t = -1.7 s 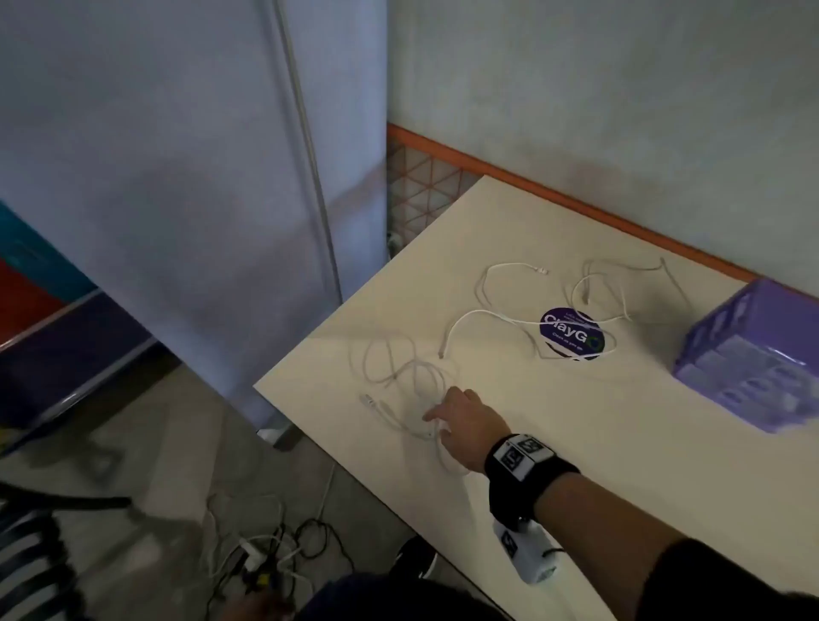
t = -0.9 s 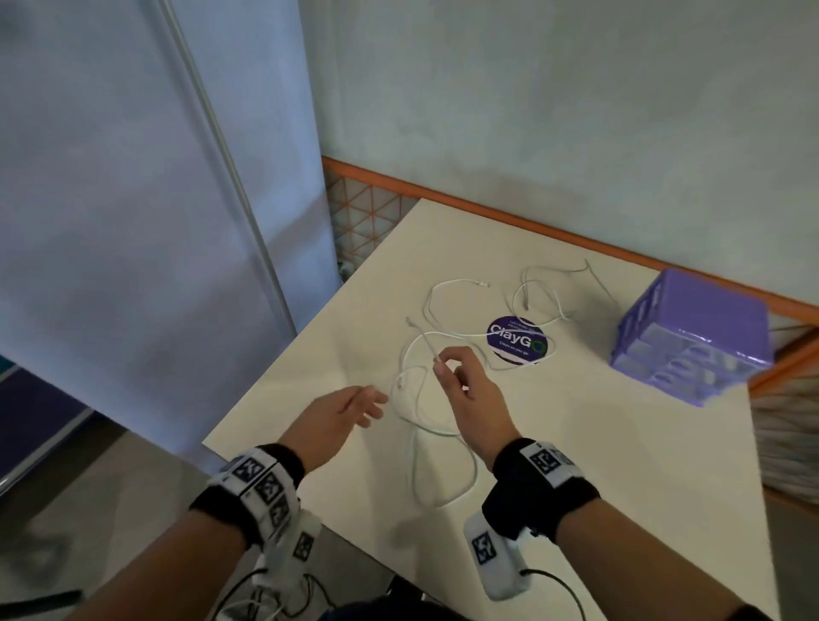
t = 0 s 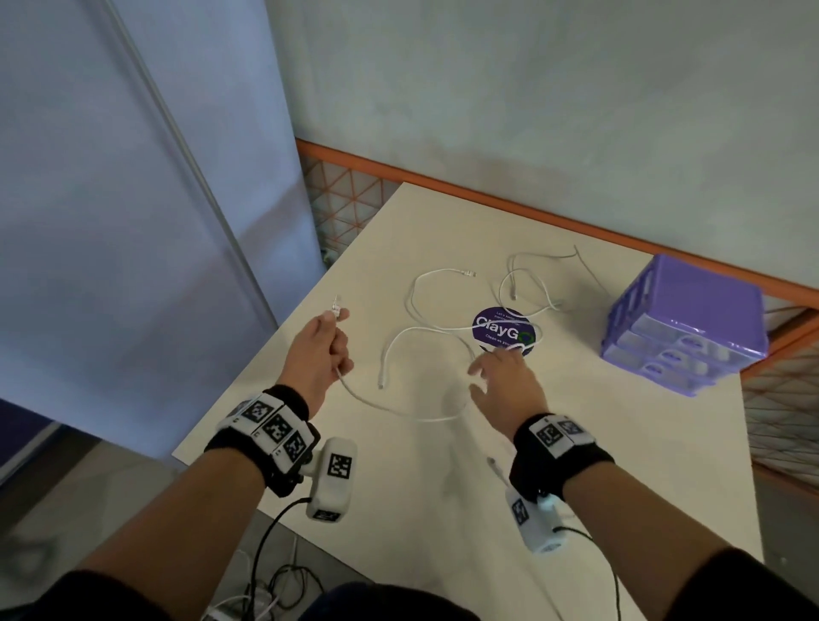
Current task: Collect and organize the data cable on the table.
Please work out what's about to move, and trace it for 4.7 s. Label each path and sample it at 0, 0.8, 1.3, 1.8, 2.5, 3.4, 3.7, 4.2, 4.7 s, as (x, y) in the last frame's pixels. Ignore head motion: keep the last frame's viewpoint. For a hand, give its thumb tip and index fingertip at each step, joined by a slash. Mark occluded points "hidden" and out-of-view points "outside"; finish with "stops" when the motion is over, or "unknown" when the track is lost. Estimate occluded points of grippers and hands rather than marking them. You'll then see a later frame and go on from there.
white data cable: (416, 417) (438, 437) (452, 399) (459, 393) (459, 398) (481, 419) (482, 429) (489, 410) (505, 421)
white data cable: (448, 328) (440, 325) (465, 384) (472, 370) (515, 368) (489, 363) (486, 366) (474, 365) (484, 378)
white data cable: (535, 273) (535, 273) (535, 273) (535, 273) (535, 273) (535, 273) (521, 271) (520, 317) (540, 362)
left hand: (332, 313)/(349, 316) (383, 325)/(400, 345) (387, 293)/(403, 308) (358, 261)/(369, 276) (416, 259)/(437, 254) (440, 265)/(451, 286) (448, 270)/(454, 286) (445, 240)/(473, 241) (459, 240)/(493, 236)
right hand: (472, 386)/(470, 373) (432, 332)/(429, 330) (476, 406)/(487, 414) (498, 413)/(497, 417) (456, 366)/(442, 372) (517, 292)/(544, 273) (511, 275)/(508, 286) (509, 330)/(496, 340) (519, 384)/(506, 392)

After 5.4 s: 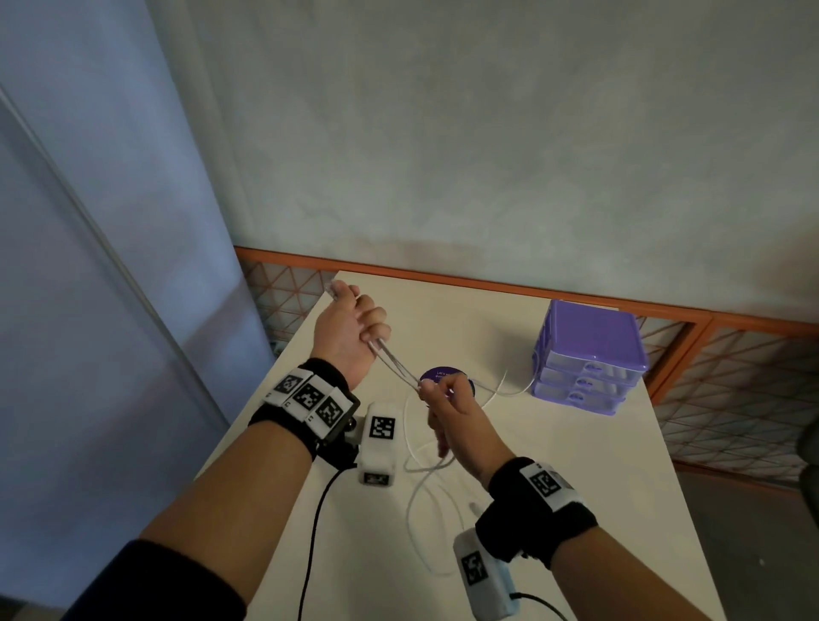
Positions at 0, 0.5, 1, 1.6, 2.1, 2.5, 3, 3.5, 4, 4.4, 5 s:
white data cable: (420, 391) (434, 377) (439, 387) (430, 341) (428, 328) (434, 328) (439, 315) (458, 266) (429, 313) (436, 317) (453, 299)
left hand: (337, 275)/(358, 293) (290, 323)/(300, 333) (410, 353)/(416, 364) (365, 275)/(364, 301) (360, 267)/(363, 293) (329, 270)/(331, 296) (394, 282)/(392, 307) (399, 317)/(413, 334) (439, 364)/(430, 383) (419, 349)/(403, 386) (392, 337)/(388, 370)
right hand: (421, 384)/(434, 403) (472, 389)/(479, 426) (442, 370)/(451, 398) (457, 385)/(461, 405) (455, 376)/(478, 393) (492, 360)/(514, 398) (417, 353)/(433, 312) (500, 270)/(496, 293) (457, 236)/(452, 259) (481, 226)/(480, 248) (533, 195)/(524, 240)

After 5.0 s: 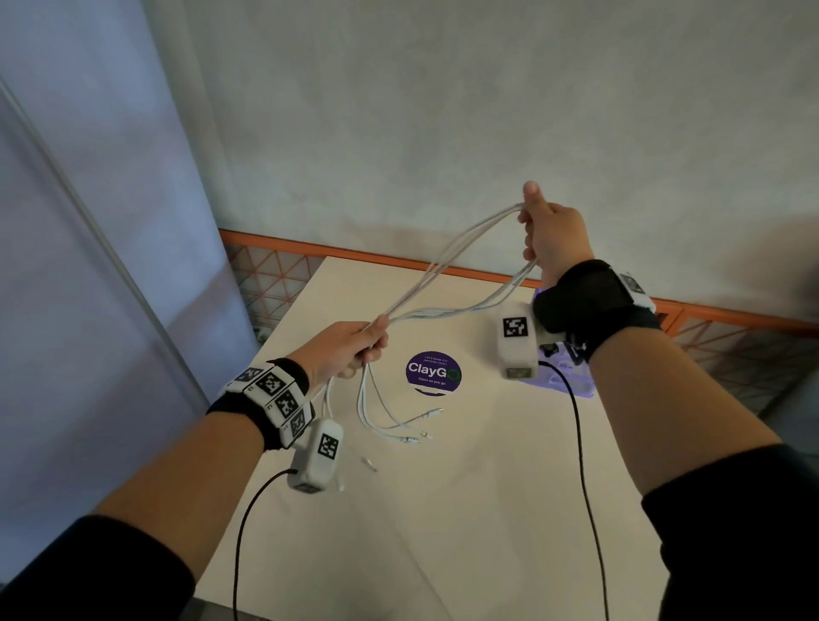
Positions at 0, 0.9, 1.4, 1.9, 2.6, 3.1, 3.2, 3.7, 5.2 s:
white data cable: (448, 279) (469, 272) (470, 274) (456, 277) (421, 323) (438, 285) (438, 283) (445, 289) (433, 302)
left hand: (389, 315)/(384, 347) (389, 340)/(391, 364) (384, 344)/(395, 369) (365, 329)/(367, 354) (389, 300)/(387, 321) (395, 306)/(408, 339) (401, 303)/(413, 332) (468, 334)/(449, 323) (441, 322)/(421, 340)
right hand: (527, 181)/(517, 223) (570, 167)/(561, 197) (547, 164)/(567, 185) (546, 190)/(559, 205) (410, 336)/(413, 311) (458, 279)/(474, 285) (469, 257)/(481, 279) (493, 248)/(474, 273) (497, 226)/(481, 262)

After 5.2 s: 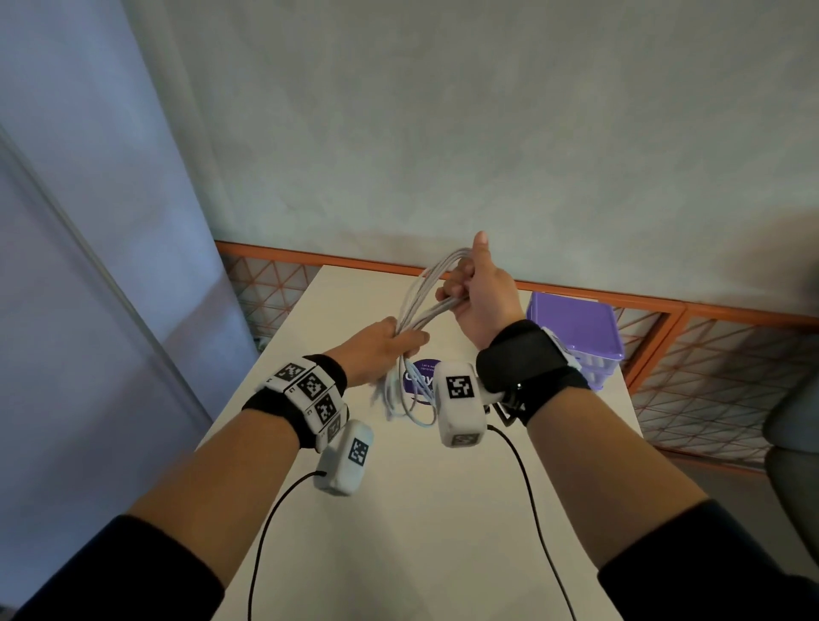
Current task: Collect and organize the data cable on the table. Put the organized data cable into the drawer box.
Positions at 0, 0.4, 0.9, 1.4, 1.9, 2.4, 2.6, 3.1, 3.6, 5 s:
white data cable: (420, 314) (409, 306) (411, 331) (427, 366) (456, 399) (519, 385) (550, 398) (590, 416) (573, 391) (556, 378)
clear drawer of purple drawer box: (589, 376) (589, 376) (589, 376) (589, 376) (589, 376) (589, 376) (589, 376) (589, 376) (576, 370) (562, 393)
left hand: (429, 334)/(409, 353) (417, 308)/(396, 334) (427, 319)/(419, 341) (427, 310)/(443, 331) (471, 334)/(445, 340) (530, 332)/(511, 362) (570, 346)/(557, 375) (545, 344)/(547, 320) (541, 346)/(552, 332) (541, 344)/(552, 329)
right hand: (482, 235)/(467, 272) (468, 261)/(470, 250) (433, 324)/(433, 306) (401, 365)/(405, 359) (424, 395)/(435, 377) (508, 393)/(523, 386) (521, 402)/(534, 401) (572, 401)/(571, 405) (559, 373)/(556, 381) (541, 378)/(560, 386)

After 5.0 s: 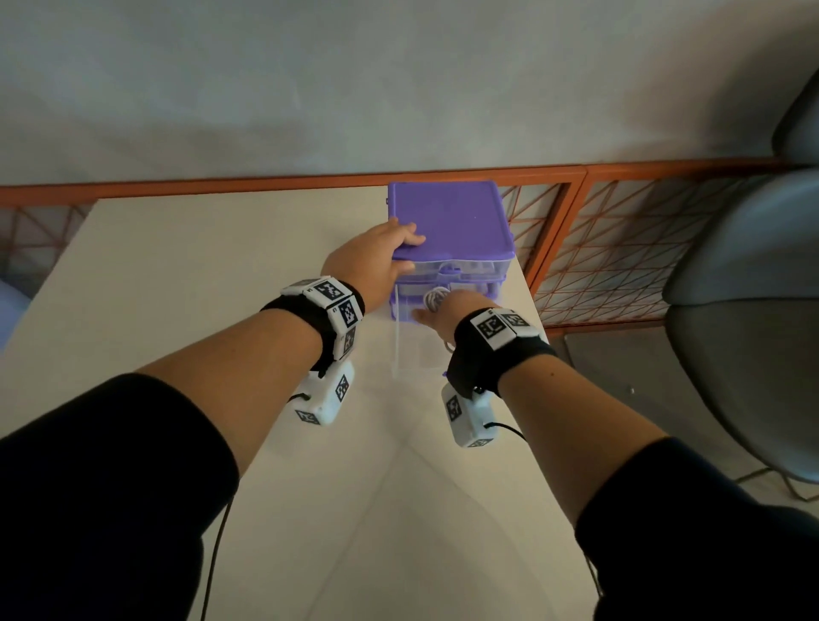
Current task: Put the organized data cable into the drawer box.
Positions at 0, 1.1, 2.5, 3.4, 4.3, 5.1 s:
clear drawer of purple drawer box: (442, 327) (442, 327) (442, 327) (442, 327) (442, 327) (446, 306)
right hand: (417, 307)/(446, 309) (406, 303)/(474, 290) (418, 363)/(407, 333) (419, 336)/(406, 324) (410, 322)/(410, 284) (402, 322)/(407, 286)

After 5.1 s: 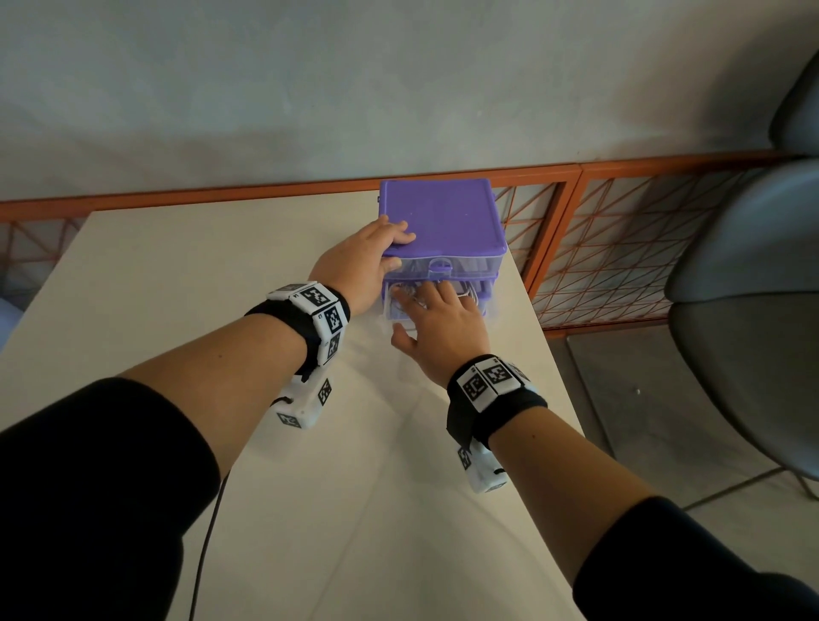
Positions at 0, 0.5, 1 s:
left hand: (394, 257)/(408, 232) (393, 256)/(408, 232) (429, 317)/(378, 241)
right hand: (394, 325)/(400, 289) (400, 327)/(410, 296) (466, 321)/(483, 263)

